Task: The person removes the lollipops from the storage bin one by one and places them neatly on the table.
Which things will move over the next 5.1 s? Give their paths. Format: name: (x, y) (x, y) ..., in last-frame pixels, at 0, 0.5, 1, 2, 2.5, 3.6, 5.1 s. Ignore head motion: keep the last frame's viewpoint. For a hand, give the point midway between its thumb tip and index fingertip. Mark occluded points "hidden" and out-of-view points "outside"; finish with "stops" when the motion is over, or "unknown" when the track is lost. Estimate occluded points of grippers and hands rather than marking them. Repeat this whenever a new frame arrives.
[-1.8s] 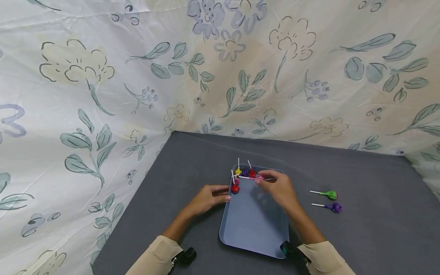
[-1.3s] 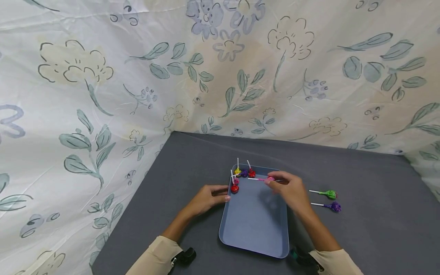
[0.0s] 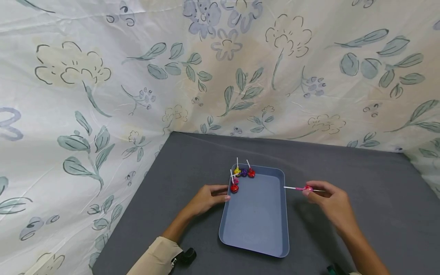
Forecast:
pink lollipop: (304, 189) (316, 196) (324, 200) (336, 210) (337, 212) stops
right hand: (306, 187) (318, 194) (325, 198) (337, 209) (341, 210) (341, 212) (319, 188)

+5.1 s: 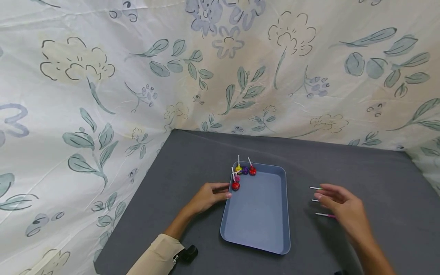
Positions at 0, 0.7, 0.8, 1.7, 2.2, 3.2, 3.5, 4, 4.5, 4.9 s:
right hand: (319, 190) (300, 182) (298, 182) (284, 170) (276, 169) (263, 168) (260, 168) (256, 171) (253, 172) (251, 176)

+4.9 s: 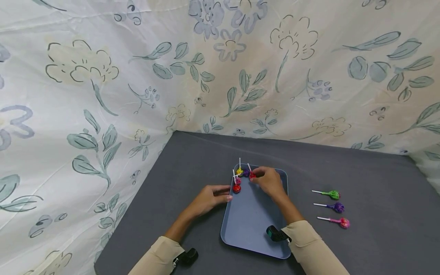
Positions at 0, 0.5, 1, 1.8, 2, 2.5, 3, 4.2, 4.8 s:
red lollipop: (252, 174) (253, 174) (256, 173) (262, 176) (265, 177) (272, 180) (281, 185) (308, 202) (321, 213)
right hand: (254, 177) (253, 178) (257, 175) (262, 174) (265, 175) (273, 177) (282, 183) (311, 198) (323, 210)

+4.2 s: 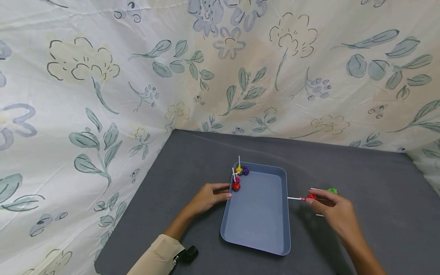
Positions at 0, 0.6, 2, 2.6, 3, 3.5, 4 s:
red lollipop: (307, 199) (319, 211) (337, 231) stops
right hand: (309, 196) (322, 207) (343, 229) (343, 229) (345, 230) (344, 219) (330, 209)

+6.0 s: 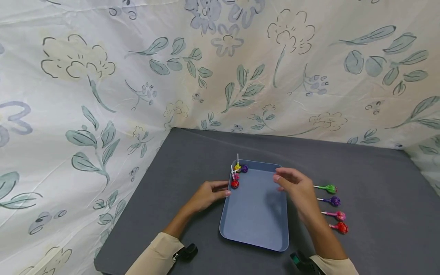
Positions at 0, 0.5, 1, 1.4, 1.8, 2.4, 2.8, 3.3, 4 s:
right hand: (276, 174) (269, 169) (258, 170) (249, 173) (242, 178) (237, 182) (235, 184) (237, 187) (242, 187)

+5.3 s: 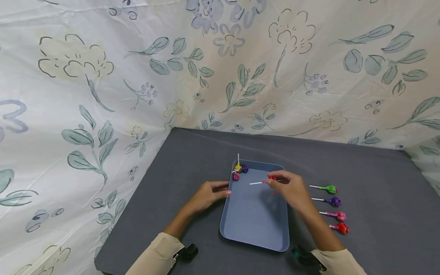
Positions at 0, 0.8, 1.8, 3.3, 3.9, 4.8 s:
red lollipop: (267, 181) (292, 184) (329, 184) (356, 191) stops
right hand: (268, 178) (294, 180) (331, 181) (366, 189) (368, 191) (364, 181)

